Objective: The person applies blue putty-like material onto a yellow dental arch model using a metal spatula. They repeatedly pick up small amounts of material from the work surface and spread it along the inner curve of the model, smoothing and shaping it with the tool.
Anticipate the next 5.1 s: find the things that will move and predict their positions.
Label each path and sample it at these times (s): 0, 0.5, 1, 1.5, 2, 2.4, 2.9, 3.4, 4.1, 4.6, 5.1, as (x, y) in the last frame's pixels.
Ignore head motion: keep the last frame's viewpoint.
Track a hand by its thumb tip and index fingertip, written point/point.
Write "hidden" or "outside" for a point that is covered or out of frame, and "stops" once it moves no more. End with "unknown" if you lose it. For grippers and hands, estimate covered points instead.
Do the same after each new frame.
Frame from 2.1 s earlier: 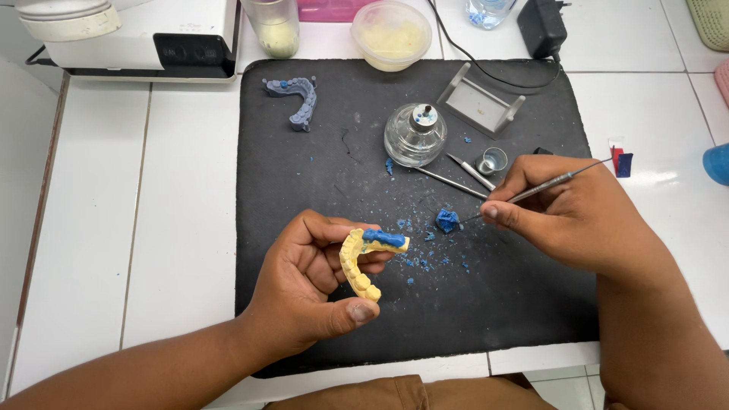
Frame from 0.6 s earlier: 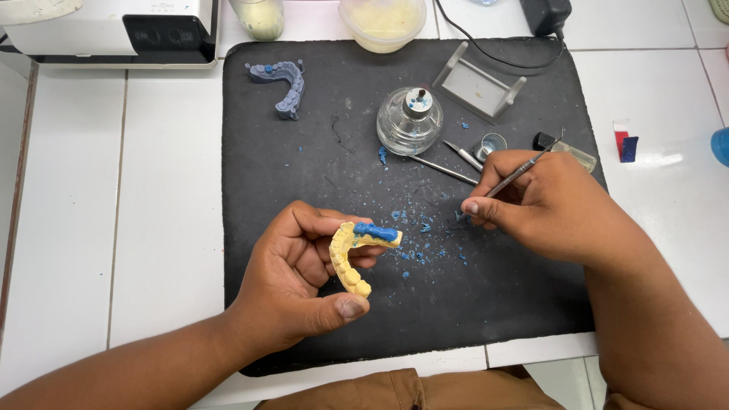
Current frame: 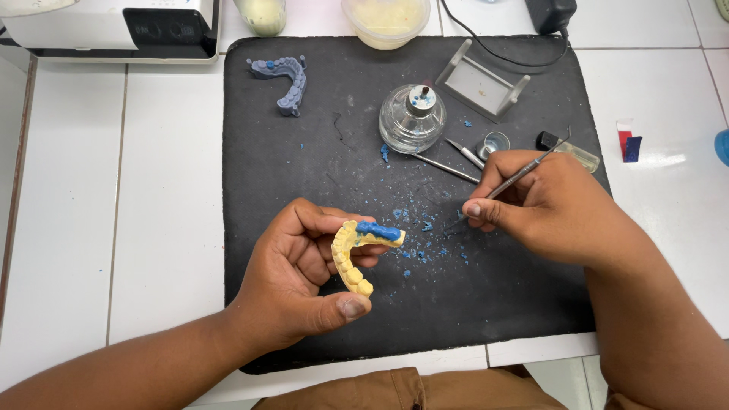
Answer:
double-ended metal wax spatula: (513, 180) (511, 181) (511, 180) (510, 178) (505, 181) (524, 188) (513, 193) (508, 194) (517, 163) (516, 169) (511, 179)
right hand: (467, 208)/(481, 213) (463, 208)/(478, 212) (464, 206)/(478, 214) (464, 210)/(477, 214) (460, 209)/(474, 214) (474, 218)/(493, 223) (469, 229)/(482, 224) (469, 230)/(486, 227) (470, 195)/(485, 198) (473, 196)/(478, 198) (482, 195)/(485, 198)

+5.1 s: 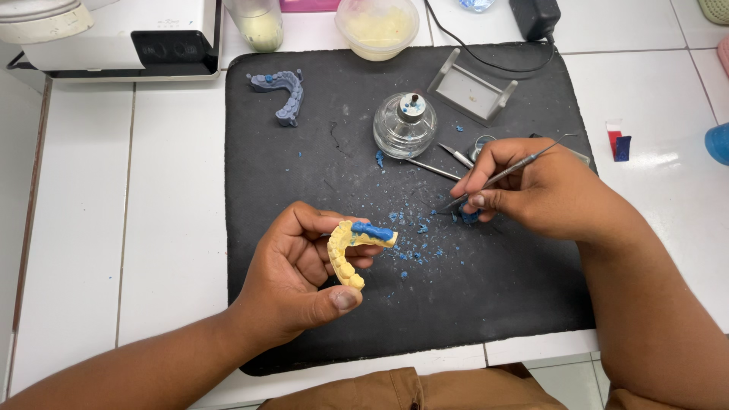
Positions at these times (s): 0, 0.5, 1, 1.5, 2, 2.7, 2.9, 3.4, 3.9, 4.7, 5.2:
yellow dental arch model with blue wax: (351, 245) (349, 244) (351, 243) (349, 244) (348, 244) (348, 240) (350, 240) (348, 233) (349, 231) (359, 245) (356, 268)
double-ended metal wax spatula: (499, 177) (512, 168) (512, 120) (503, 124) (500, 123) (499, 122) (500, 121) (523, 130) (504, 181) (515, 254) (512, 288)
left hand: (354, 291)/(340, 231) (350, 288)/(337, 230) (351, 284)/(338, 231) (349, 285)/(336, 233) (349, 283)/(338, 232) (344, 277)/(340, 227) (344, 274)/(342, 226) (337, 252)/(343, 219) (334, 249)/(344, 220) (350, 281)/(352, 235) (354, 320)/(343, 250)
right hand: (472, 193)/(475, 195) (478, 189)/(481, 185) (476, 117)/(483, 110) (463, 121)/(468, 111) (462, 119)/(465, 108) (464, 117)/(465, 105) (465, 116)/(467, 105) (503, 119)/(500, 116) (482, 177)/(484, 171) (458, 246)/(471, 237) (451, 272)/(468, 260)

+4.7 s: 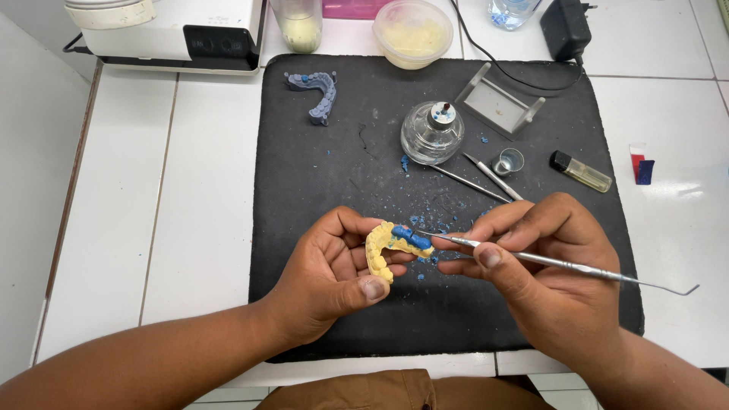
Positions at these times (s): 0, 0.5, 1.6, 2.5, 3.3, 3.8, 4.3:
yellow dental arch model with blue wax: (388, 244) (387, 265) (386, 275) stops
double-ended metal wax spatula: (549, 262) (544, 295) (520, 301) hidden (515, 304) (510, 305) (524, 299)
left hand: (380, 278)/(381, 234) (384, 314)/(374, 247) (388, 333)/(374, 257) stops
right hand: (491, 251)/(504, 243) (482, 275)/(501, 264) (471, 281)/(493, 280) unknown

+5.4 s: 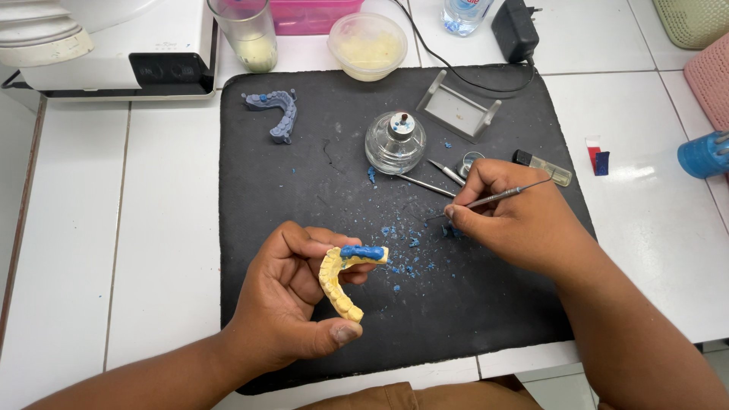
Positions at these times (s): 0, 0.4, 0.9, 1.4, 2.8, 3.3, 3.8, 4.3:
double-ended metal wax spatula: (492, 198) (490, 196) (529, 170) (486, 133) (531, 133) (485, 135) (489, 172) (474, 281)
left hand: (351, 327)/(326, 256) (352, 328)/(327, 257) (352, 329)/(327, 259) (349, 333)/(330, 263) (348, 330)/(329, 259) (348, 324)/(329, 259) (339, 313)/(325, 253) (351, 331)/(326, 264)
right hand: (452, 211)/(471, 213) (448, 208)/(467, 210) (474, 170)/(490, 170) (452, 116)/(465, 121) (499, 123)/(512, 127) (449, 123)/(462, 124) (452, 159)/(463, 156) (426, 271)/(436, 265)

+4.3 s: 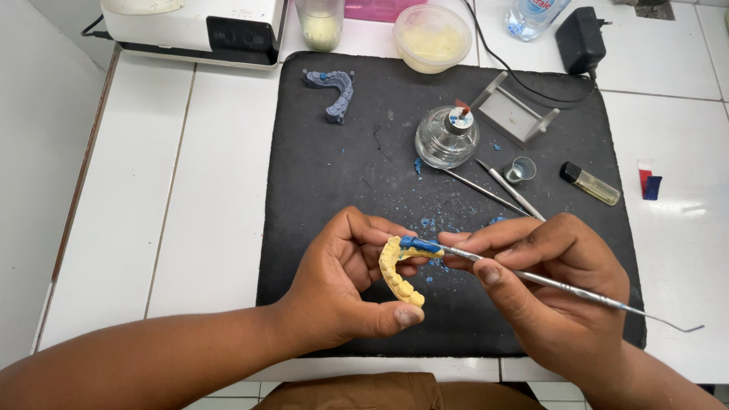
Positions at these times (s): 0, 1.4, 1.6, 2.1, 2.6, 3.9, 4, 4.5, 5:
yellow dental arch model with blue wax: (400, 260) (401, 268) (401, 268) (401, 270) (402, 272) (442, 354) (433, 332) (415, 289) (415, 283)
double-ended metal wax spatula: (547, 281) (545, 302) (543, 303) (542, 305) (543, 306) (628, 201) (612, 197) (598, 178) (577, 185)
left hand: (410, 313)/(387, 245) (413, 322)/(387, 253) (414, 323)/(388, 255) (413, 323)/(388, 255) (413, 327)/(388, 256) outside/(421, 338) (420, 391)/(420, 317) (410, 352)/(405, 268) (411, 344)/(402, 267)
right hand: (494, 266)/(507, 261) (484, 282)/(501, 275) (482, 285)/(500, 278) (480, 285)/(499, 279) (483, 289)/(501, 282) (573, 213)/(573, 210) (560, 212)/(567, 217) (549, 194)/(558, 205) (548, 197)/(556, 202)

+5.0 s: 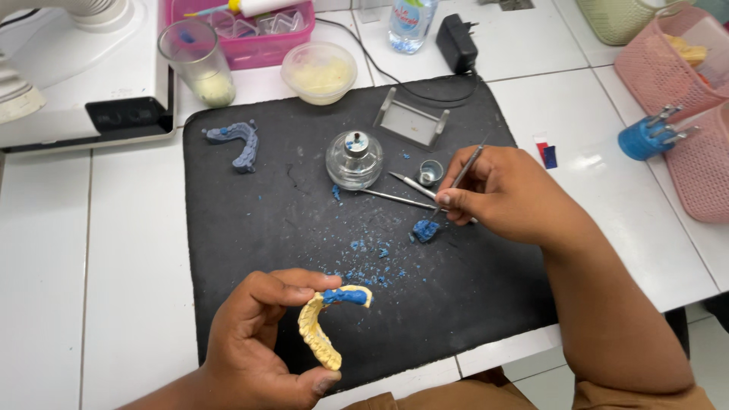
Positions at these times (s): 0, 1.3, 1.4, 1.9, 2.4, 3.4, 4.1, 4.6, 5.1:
yellow dental arch model with blue wax: (323, 313) (305, 274) (306, 271) (304, 268) (303, 268) (303, 310) (303, 318) (303, 321) (305, 325)
double-ended metal wax spatula: (458, 179) (465, 150) (457, 145) (429, 141) (431, 140) (430, 260) (435, 280) (439, 286) (442, 291)
left hand: (333, 374)/(305, 302) (310, 320)/(291, 260) (312, 313)/(296, 257) (312, 308)/(292, 255) (311, 306)/(291, 256) (321, 369)/(288, 296) (322, 382)/(285, 304) (322, 384)/(287, 306) (323, 388)/(287, 308)
right hand: (438, 195)/(446, 199) (447, 147)/(441, 149) (435, 150)/(433, 140) (405, 140)/(402, 133) (410, 138)/(405, 133) (398, 266)/(399, 256) (392, 287)/(398, 279) (396, 292)/(402, 283) (398, 298)/(402, 287)

